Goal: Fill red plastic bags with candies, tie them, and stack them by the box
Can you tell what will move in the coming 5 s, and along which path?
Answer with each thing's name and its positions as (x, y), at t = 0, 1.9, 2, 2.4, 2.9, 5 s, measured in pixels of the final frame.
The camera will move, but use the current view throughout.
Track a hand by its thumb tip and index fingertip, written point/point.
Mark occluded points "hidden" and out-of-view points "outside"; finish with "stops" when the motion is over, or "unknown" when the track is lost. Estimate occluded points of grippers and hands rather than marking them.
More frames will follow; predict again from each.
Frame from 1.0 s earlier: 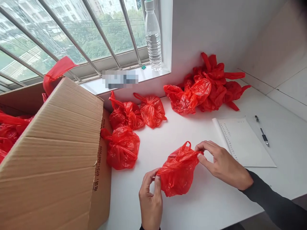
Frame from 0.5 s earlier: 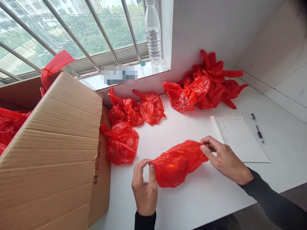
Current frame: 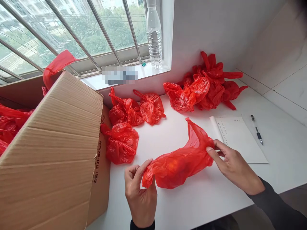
red plastic bag with candies: (177, 164) (182, 180) (181, 181) (180, 180) (183, 185) (183, 176)
left hand: (154, 171)/(153, 161) (170, 189)/(173, 174) (168, 191)/(173, 179) (159, 197)/(161, 181) (173, 191)/(160, 178) (174, 188)/(157, 161)
right hand: (207, 149)/(210, 152) (183, 170)/(179, 170) (188, 168)/(183, 170) (196, 170)/(191, 173) unknown

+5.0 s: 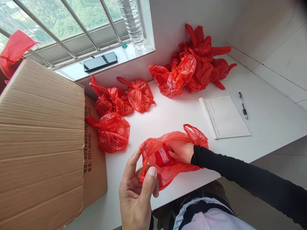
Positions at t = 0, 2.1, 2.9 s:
right hand: (171, 151)/(173, 156) (173, 117)/(171, 115) (180, 140)/(179, 142)

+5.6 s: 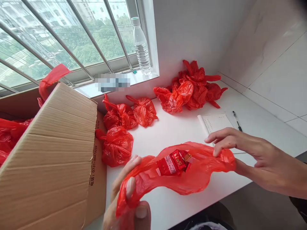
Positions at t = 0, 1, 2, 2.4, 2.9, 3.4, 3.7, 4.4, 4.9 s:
red plastic bag with candies: (177, 169) (184, 194) (176, 191) (179, 181) (180, 190) (179, 185) (178, 184) (175, 183) (174, 180)
left hand: (142, 194)/(132, 181) (165, 186)/(177, 188) unknown

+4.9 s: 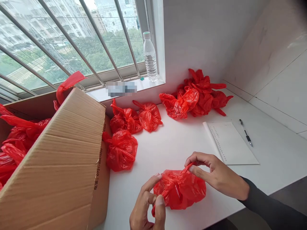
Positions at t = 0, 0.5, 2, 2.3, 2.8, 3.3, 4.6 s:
red plastic bag with candies: (181, 188) (182, 190) (177, 188) (182, 189) (181, 181) (185, 186) (187, 194)
right hand: (189, 168)/(187, 173) (191, 169)/(188, 170) (206, 157)/(199, 163) (208, 153)/(203, 161) (184, 179)/(188, 194) (187, 175)/(189, 192) (184, 177)/(181, 182)

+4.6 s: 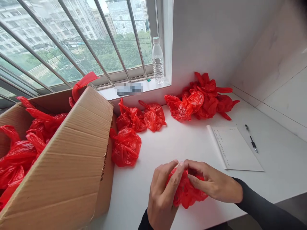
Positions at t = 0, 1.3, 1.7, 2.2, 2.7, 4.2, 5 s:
red plastic bag with candies: (187, 188) (156, 158) (146, 139) (146, 142) (143, 143) stops
red plastic bag: (179, 109) (179, 109) (179, 109) (179, 109) (179, 109) (183, 159) (180, 168)
left hand: (177, 181)/(184, 164) (149, 147)/(150, 146) (149, 136)/(141, 128) (151, 139)/(144, 129) (149, 141)/(146, 132) (186, 168)/(178, 155) (170, 167)/(173, 166)
right hand: (185, 174)/(182, 179) (176, 184)/(169, 164) (164, 184)/(159, 167) (166, 169)/(162, 162) (183, 120)/(183, 116) (193, 159)/(186, 152) (194, 159)/(192, 158)

